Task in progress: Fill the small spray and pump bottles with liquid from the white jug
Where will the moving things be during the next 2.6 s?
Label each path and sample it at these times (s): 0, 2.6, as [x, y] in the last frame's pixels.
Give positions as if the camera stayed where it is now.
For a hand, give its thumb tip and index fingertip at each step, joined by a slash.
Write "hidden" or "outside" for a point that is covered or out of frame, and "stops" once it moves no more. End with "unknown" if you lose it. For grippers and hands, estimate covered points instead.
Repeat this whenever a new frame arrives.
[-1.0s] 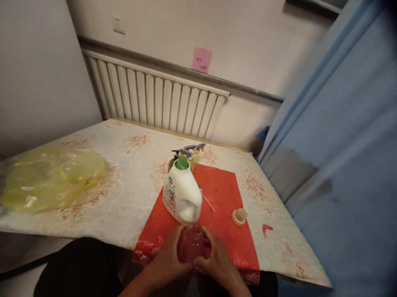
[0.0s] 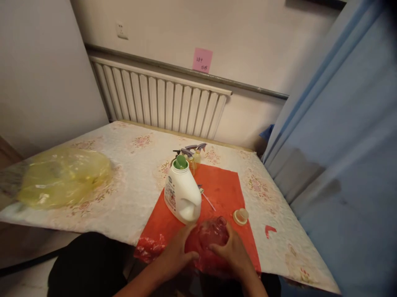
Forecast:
pink clear bottle: [208, 239] [233, 169]
right hand: [212, 244]/[217, 217] [221, 175]/[223, 175]

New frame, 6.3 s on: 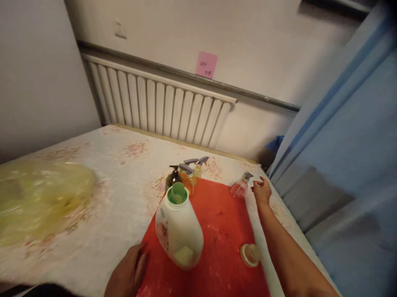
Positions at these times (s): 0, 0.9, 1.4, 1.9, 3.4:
left hand: [144, 255]/[146, 247] [112, 292]/[118, 287] outside outside outside
right hand: [254, 181]/[259, 175] [226, 273]/[224, 265] unknown

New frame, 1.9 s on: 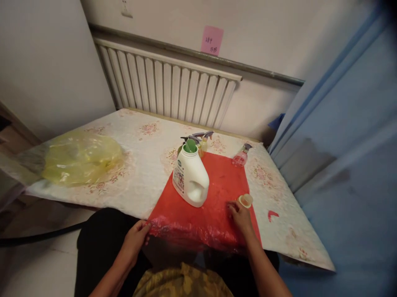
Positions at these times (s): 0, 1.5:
left hand: [154, 222]/[150, 230] [158, 219]/[153, 222]
right hand: [231, 206]/[227, 203] [261, 242]/[261, 244]

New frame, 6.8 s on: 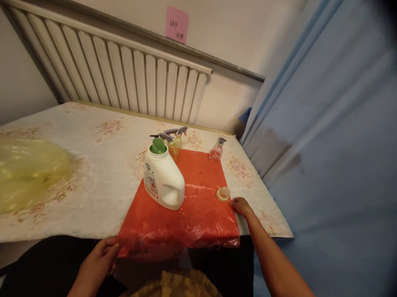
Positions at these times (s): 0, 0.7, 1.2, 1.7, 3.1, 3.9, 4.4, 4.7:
left hand: [124, 242]/[121, 241] [120, 244]/[118, 241] [120, 243]/[118, 238] [159, 239]/[160, 239] [171, 241]/[170, 243] [173, 245]/[172, 248] stops
right hand: [229, 199]/[230, 196] [233, 211]/[234, 211] [232, 213]/[233, 213] unknown

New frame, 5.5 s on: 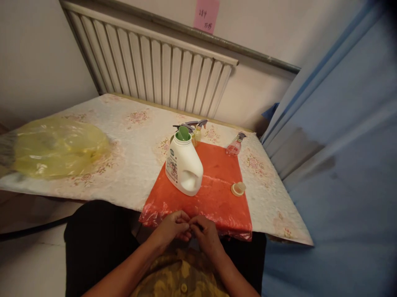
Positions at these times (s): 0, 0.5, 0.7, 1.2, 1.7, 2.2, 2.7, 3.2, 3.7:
right hand: [192, 226]/[188, 229] [189, 228]/[181, 227] [189, 229]/[181, 228] [189, 226]/[189, 234] [192, 222]/[194, 226] [193, 222]/[194, 226] [192, 224]/[192, 226] [192, 226]/[191, 226] [196, 225]/[196, 222]

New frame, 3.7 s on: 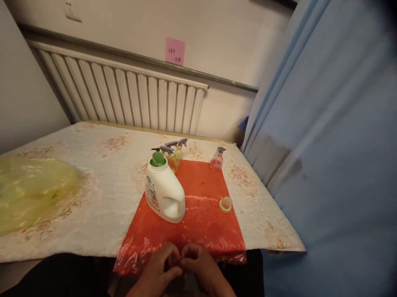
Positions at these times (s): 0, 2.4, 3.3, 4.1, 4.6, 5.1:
amber clear bottle: [173, 163] [185, 156] [189, 226] [182, 239] [172, 245] [173, 246]
grey and pale green trigger spray head: [167, 150] [179, 143] [197, 195] [194, 194] [204, 185] [201, 195]
left hand: [177, 267]/[176, 265] [132, 194]/[133, 196] [193, 243]/[187, 200] [189, 256]/[187, 217] [179, 258]/[178, 222] [179, 261]/[178, 223]
right hand: [182, 262]/[182, 258] [185, 160]/[190, 159] [191, 228]/[192, 210] [197, 209]/[196, 200] [209, 194]/[207, 189] [204, 207]/[202, 196]

